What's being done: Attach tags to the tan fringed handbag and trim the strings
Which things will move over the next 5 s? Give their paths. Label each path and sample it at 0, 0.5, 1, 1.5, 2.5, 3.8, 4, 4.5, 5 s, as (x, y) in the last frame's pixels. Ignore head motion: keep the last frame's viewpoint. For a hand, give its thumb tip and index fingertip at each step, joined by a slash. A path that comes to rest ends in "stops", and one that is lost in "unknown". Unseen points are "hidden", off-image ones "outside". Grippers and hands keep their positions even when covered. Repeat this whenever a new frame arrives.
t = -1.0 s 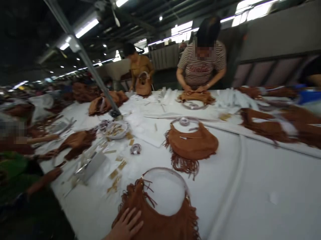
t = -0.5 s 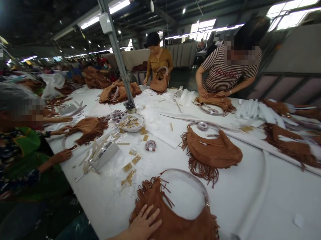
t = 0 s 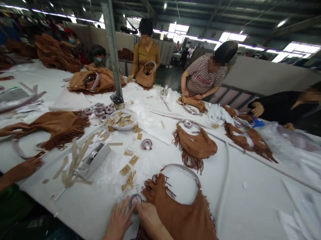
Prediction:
tan fringed handbag: (180, 217) (170, 200) (172, 200) (169, 213) hidden (176, 216) (175, 216) (176, 224) (176, 229)
translucent film strip: hidden hidden hidden hidden (152, 225) hidden hidden hidden (144, 221)
left hand: (128, 215)/(135, 204) (134, 205)/(139, 196) (157, 215)/(158, 209) (121, 200)/(119, 203) (158, 218)/(153, 222) (138, 194)/(139, 196) (132, 195)/(135, 192) (125, 194)/(125, 198) (148, 213)/(145, 219)
right hand: (149, 199)/(150, 195) (170, 187)/(167, 188) (168, 189)/(170, 199) (165, 203)/(169, 213) unknown

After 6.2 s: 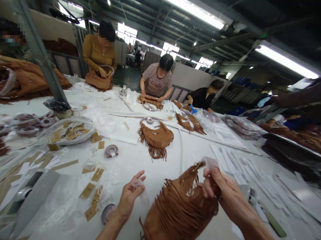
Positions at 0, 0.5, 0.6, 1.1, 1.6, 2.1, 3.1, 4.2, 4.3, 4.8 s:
tan fringed handbag: (181, 210) outside outside (172, 221) (170, 223) (171, 223) (167, 229) (170, 229) (171, 229) (173, 224)
translucent film strip: (142, 193) (137, 202) (141, 221) (140, 206) (163, 213) (162, 217) (167, 221) (171, 217) (172, 216) (166, 211)
left hand: (145, 185)/(146, 180) (144, 197)/(140, 199) (147, 209)/(143, 211) (145, 199)/(142, 203) (163, 214)/(163, 213) (165, 208)/(163, 208) (169, 219)/(166, 221) (174, 215)/(168, 216) (177, 210)/(170, 215) (173, 203)/(166, 212)

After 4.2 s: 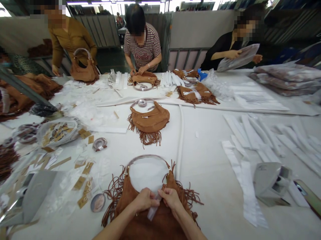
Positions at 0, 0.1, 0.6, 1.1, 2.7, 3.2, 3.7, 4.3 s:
tan fringed handbag: (151, 219) (152, 220) (150, 217) (147, 221) hidden hidden (135, 196) (146, 217)
translucent film strip: (154, 207) (156, 206) (145, 202) (143, 209) hidden hidden hidden (149, 195)
left hand: (159, 204)/(152, 205) (161, 200)/(154, 204) (152, 195)/(146, 203) (151, 202)/(145, 206) unknown
right hand: (158, 187)/(163, 197) (158, 187)/(164, 197) (159, 190)/(158, 190) (157, 199)/(154, 200) unknown

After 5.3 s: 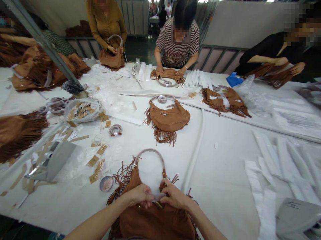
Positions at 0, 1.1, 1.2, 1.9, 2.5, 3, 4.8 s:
left hand: (155, 199)/(152, 199) (148, 198)/(146, 199) (147, 193)/(145, 194) (164, 198)/(158, 200) (163, 200)/(156, 202) (158, 201)/(155, 203) unknown
right hand: (162, 202)/(162, 201) (161, 201)/(162, 199) (161, 201)/(162, 199) (162, 203)/(160, 199) (162, 195)/(161, 199) (163, 197)/(162, 200) unknown

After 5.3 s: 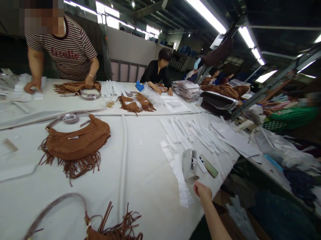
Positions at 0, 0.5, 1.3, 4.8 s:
tan fringed handbag: hidden outside outside (96, 209)

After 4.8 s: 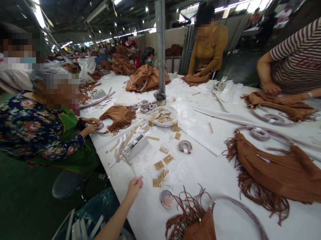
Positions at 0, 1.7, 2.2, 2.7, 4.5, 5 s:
left hand: (144, 181)/(142, 178) (149, 151)/(148, 149) (157, 136)/(157, 137) (155, 175)/(157, 176) (164, 154)/(163, 155) unknown

